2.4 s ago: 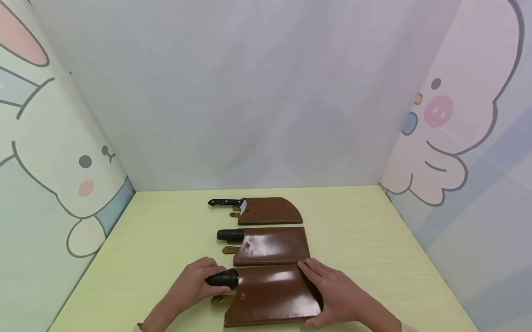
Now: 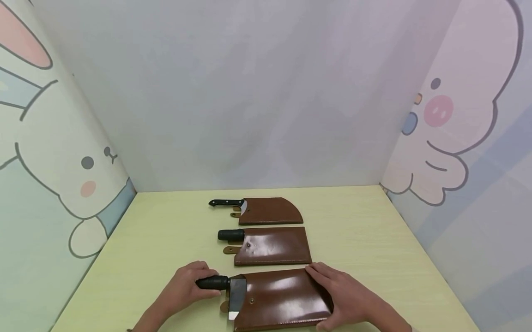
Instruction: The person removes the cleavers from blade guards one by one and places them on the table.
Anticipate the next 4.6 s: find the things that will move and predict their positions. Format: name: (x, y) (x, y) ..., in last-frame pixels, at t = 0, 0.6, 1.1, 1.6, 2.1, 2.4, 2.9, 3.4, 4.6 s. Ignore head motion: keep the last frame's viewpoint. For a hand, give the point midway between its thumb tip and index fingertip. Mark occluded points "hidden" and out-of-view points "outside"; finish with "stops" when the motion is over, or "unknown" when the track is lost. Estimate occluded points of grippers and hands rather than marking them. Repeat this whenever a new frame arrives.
black-handled cleaver: (234, 289) (234, 292) (233, 293) (229, 292) (225, 292) (224, 293) (222, 293) (220, 292) (209, 296)
large brown leather blade guard: (283, 299) (287, 299) (290, 299) (293, 297) (295, 294) (297, 294) (300, 296) (306, 296) (331, 294)
left hand: (218, 291) (215, 292) (211, 292) (206, 289) (201, 290) (198, 290) (195, 289) (191, 289) (175, 295)
right hand: (311, 300) (315, 300) (317, 301) (320, 299) (323, 296) (324, 296) (328, 297) (334, 298) (360, 300)

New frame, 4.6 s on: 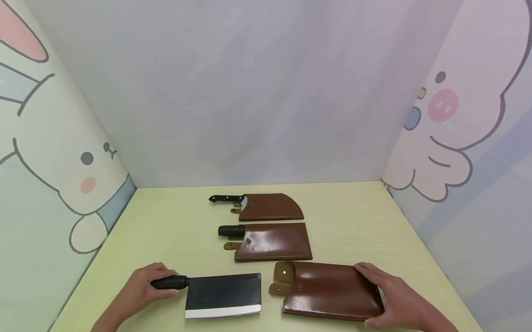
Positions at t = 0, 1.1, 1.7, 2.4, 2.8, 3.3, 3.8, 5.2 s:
left hand: (176, 291) (175, 293) (175, 293) (176, 292) (178, 285) (194, 261) (209, 244) (238, 230)
right hand: (360, 296) (362, 299) (361, 298) (361, 298) (358, 286) (345, 266) (326, 248) (295, 242)

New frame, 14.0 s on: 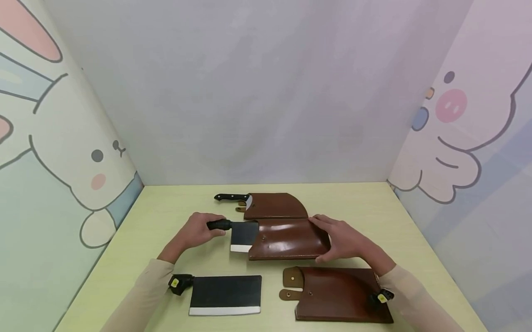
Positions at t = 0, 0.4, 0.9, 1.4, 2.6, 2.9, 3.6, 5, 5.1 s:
black-handled cleaver: (239, 233) (239, 233) (238, 234) (237, 234) (234, 234) (233, 234) (229, 234) (223, 242) (222, 242)
rectangular brown leather blade guard: (290, 239) (291, 239) (292, 239) (294, 239) (299, 239) (302, 239) (308, 239) (322, 241) (322, 241)
left hand: (224, 230) (223, 230) (221, 230) (219, 230) (213, 229) (211, 229) (202, 230) (193, 236) (193, 236)
right hand: (313, 242) (315, 242) (316, 242) (317, 242) (322, 243) (324, 242) (331, 244) (347, 244) (347, 244)

